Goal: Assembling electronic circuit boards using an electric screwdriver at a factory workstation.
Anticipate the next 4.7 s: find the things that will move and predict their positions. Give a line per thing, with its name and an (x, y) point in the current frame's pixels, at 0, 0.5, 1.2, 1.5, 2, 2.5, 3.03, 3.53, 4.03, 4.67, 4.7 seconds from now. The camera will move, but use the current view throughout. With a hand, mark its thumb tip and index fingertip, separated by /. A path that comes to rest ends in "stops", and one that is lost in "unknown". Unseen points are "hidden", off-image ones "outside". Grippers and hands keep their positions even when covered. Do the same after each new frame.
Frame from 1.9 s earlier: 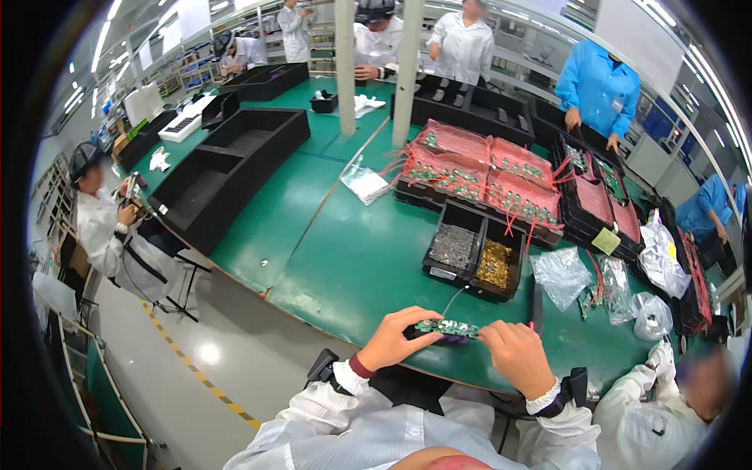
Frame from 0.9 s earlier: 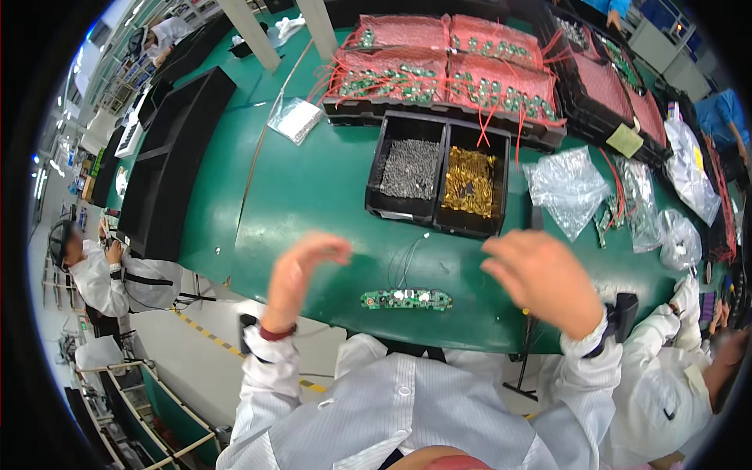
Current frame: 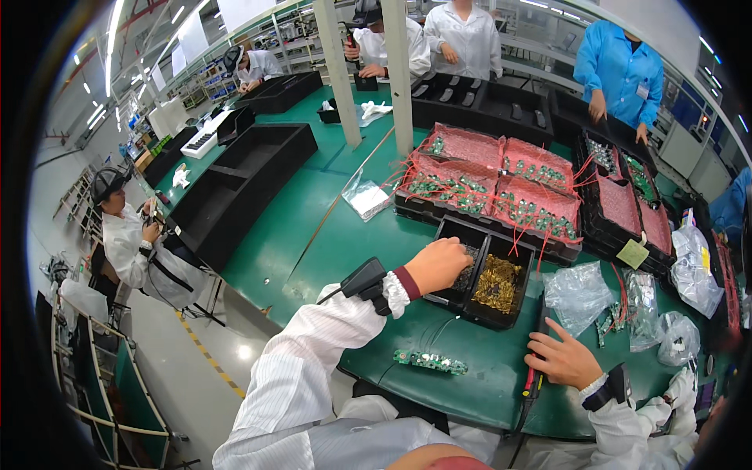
black and red electric screwdriver: (537, 352) (576, 345) (540, 334) (529, 339) (521, 331) (517, 329) (504, 328) (524, 318) (517, 321) (426, 346) (423, 346)
small silver screw: hidden hidden (458, 283) (450, 288) (455, 283) (450, 284) (458, 279) (451, 302) (446, 305) hidden hidden
left hand: (455, 272)/(458, 268) (455, 268)/(458, 265) (444, 290)/(452, 280) (436, 286)/(453, 282) (440, 285)/(455, 277) (437, 283)/(445, 282) (441, 277)/(452, 278) (442, 306)/(445, 300) (436, 312)/(441, 305) (416, 380)/(417, 350) (416, 380)/(416, 351)
right hand: (540, 365)/(532, 360) (539, 361)/(558, 366) (581, 393)/(593, 355) (563, 408)/(581, 367) (541, 394)/(556, 360) (532, 394)/(549, 363) (524, 415)/(533, 372) (590, 356)/(570, 308) (576, 358)/(555, 318) (423, 366)/(432, 329) (417, 365)/(428, 328)

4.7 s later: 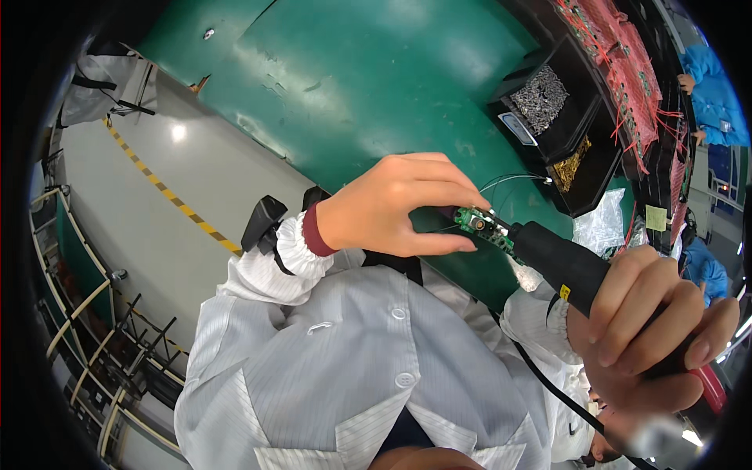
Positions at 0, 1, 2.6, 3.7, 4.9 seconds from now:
black and red electric screwdriver: (605, 291) (577, 289) (696, 286) (637, 334) (621, 348)
small silver screw: hidden hidden (571, 124) (503, 190) (485, 202)
left hand: (461, 246)/(483, 207) (461, 237)/(483, 211) (553, 115)/(560, 110) (482, 184)/(504, 176) (464, 197)/(477, 193)
right hand: (670, 418)/(694, 351) outside/(697, 410) unknown

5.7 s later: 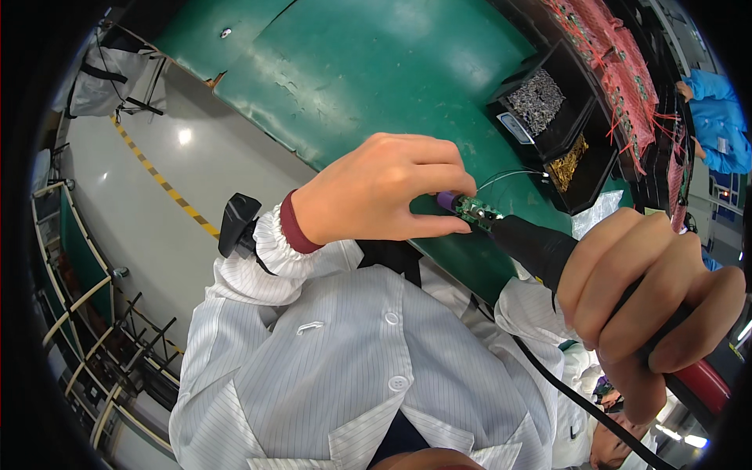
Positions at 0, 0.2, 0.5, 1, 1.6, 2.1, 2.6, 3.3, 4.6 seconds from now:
purple battery pack with green circuit board: (483, 215) (483, 215) (483, 213) (483, 213) (485, 216) (495, 228) (498, 230) (497, 226) (478, 212)
black and red electric screwdriver: (599, 290) (593, 287) (588, 282) (583, 293) (605, 315) (601, 318) (601, 302) (595, 296) (602, 289)
left hand: (454, 224)/(464, 195) (459, 226)/(470, 197) (458, 219)/(472, 195) (457, 219)/(473, 199) (459, 214)/(478, 193) (456, 214)/(476, 192) (463, 218)/(479, 193) (466, 221)/(477, 192) (452, 203)/(468, 179)
right hand: (608, 441)/(663, 355) (622, 433)/(658, 347) (585, 439)/(654, 348) (556, 444)/(625, 357) (574, 418)/(635, 332) (545, 428)/(595, 362) (616, 409)/(664, 333) (613, 407)/(658, 324) (598, 273)/(613, 266)

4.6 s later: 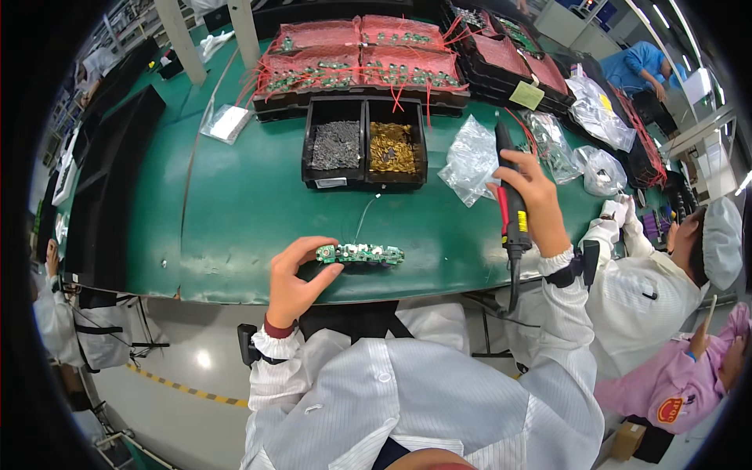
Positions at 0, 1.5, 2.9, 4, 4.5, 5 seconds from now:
purple battery pack with green circuit board: (360, 254) (413, 231) (400, 233) (397, 228) (401, 229) (405, 229)
black and red electric screwdriver: (511, 197) (494, 184) stops
left hand: (339, 264)/(333, 243) (394, 248)/(407, 221) (395, 247)/(401, 213) (400, 241)/(402, 212) (406, 239)/(407, 214) (406, 241)/(407, 216)
right hand: (501, 191)/(500, 174) (441, 246)/(435, 236) (463, 238)/(454, 229) (457, 246)/(460, 237) (468, 231)/(464, 220) (465, 221)/(460, 216)

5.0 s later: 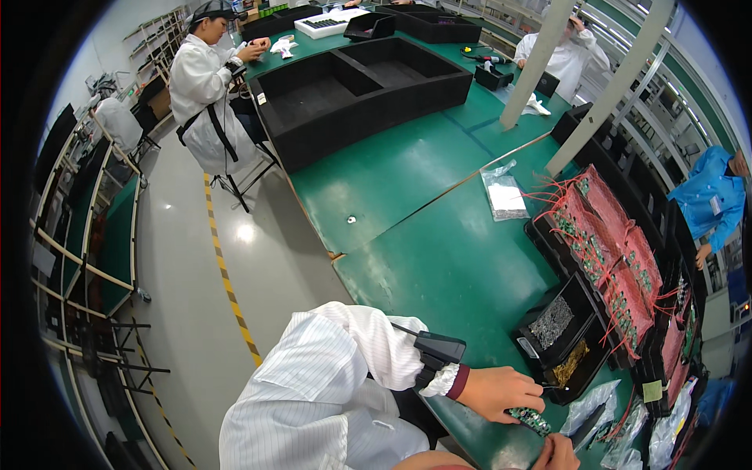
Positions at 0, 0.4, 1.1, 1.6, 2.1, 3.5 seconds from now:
left hand: (515, 421)/(535, 410) (513, 423)/(533, 411) (509, 425)/(540, 410) (500, 410)/(533, 401) (500, 408)/(533, 398) (591, 339)/(589, 333)
right hand: (551, 443)/(554, 438) (548, 447)/(551, 439) (531, 442)/(546, 444) (533, 443)/(542, 432) (533, 438)/(542, 430) (589, 434)/(599, 430)

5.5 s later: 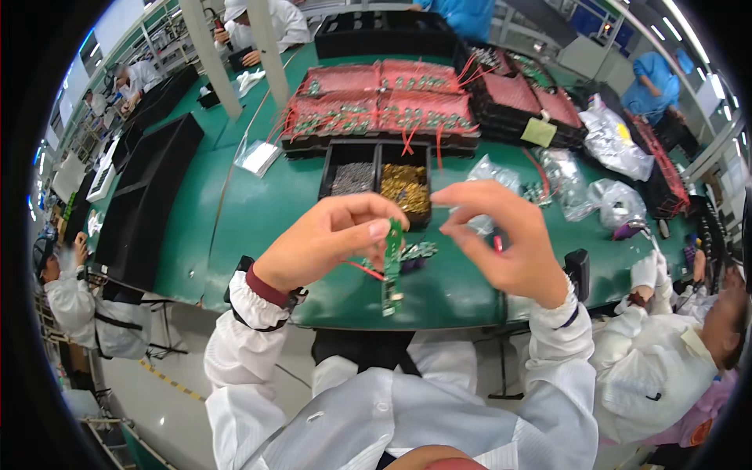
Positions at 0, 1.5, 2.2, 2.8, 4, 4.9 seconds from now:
purple battery pack with green circuit board: (410, 255) (410, 255) (406, 248) (401, 257) (403, 241) (404, 242)
small green circuit board with red wire: (392, 266) (437, 177) (419, 228) (396, 228) (410, 227) (408, 231)
left hand: (386, 230)/(400, 227) (389, 180)/(380, 169) (399, 262)/(395, 232) (403, 267)/(399, 237) (395, 246)/(389, 213) (396, 248)/(389, 218)
right hand: (457, 233)/(445, 187) (469, 196)/(461, 171) (456, 241)/(453, 221) (450, 264)/(447, 241) (453, 225)/(448, 219) (461, 234)/(455, 220)

